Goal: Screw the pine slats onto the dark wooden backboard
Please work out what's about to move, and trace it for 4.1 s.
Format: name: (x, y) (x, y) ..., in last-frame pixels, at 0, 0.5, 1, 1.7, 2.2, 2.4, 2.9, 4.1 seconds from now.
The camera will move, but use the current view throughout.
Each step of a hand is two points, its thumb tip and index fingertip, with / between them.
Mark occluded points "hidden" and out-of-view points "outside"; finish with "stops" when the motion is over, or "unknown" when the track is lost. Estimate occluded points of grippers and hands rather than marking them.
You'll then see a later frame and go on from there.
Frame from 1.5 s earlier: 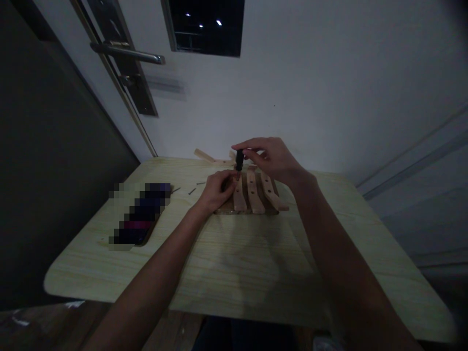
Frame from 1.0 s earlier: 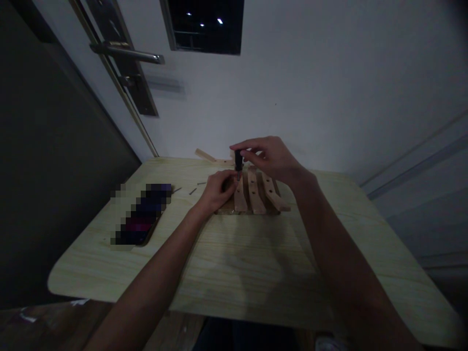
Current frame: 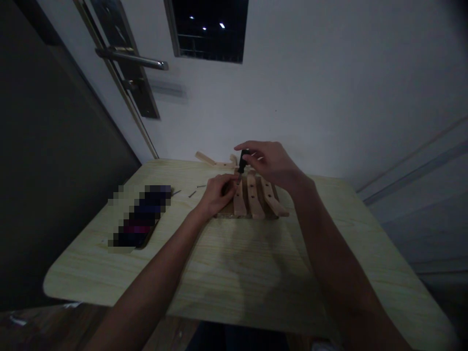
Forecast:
right hand: (245, 157)/(233, 151) (247, 154)/(237, 151) (238, 158)/(246, 157) (244, 158)/(237, 151) (246, 156)/(238, 159) (247, 156)/(238, 157) stops

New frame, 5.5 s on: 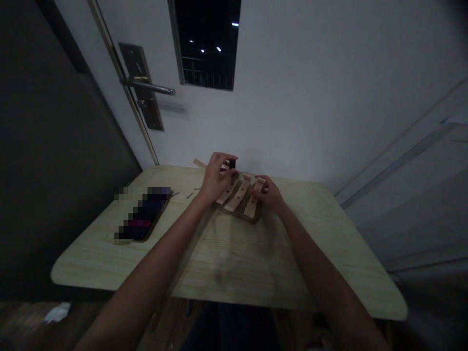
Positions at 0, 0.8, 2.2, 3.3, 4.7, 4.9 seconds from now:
stubby black screwdriver: (233, 167) (237, 166) (242, 168) (241, 168) (244, 166) (244, 166)
left hand: (234, 170)/(236, 161) (229, 163)/(235, 152) (212, 168)/(224, 178) stops
right hand: (250, 191)/(254, 180) (235, 170)/(235, 167) (241, 159)/(237, 158) (240, 162)/(237, 157) (247, 161)/(243, 152) (244, 161)/(242, 153)

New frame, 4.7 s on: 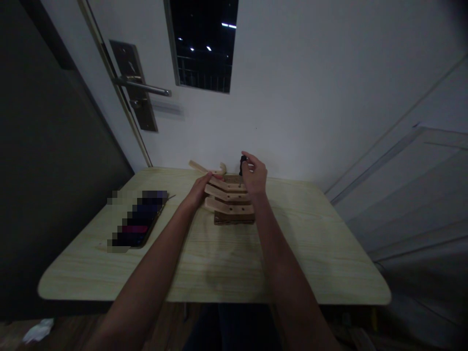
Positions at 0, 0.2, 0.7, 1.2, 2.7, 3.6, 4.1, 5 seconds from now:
right hand: (244, 162)/(240, 153) (242, 162)/(240, 154) (243, 157)/(238, 157) (237, 160)/(237, 158) (236, 161)/(235, 160) stops

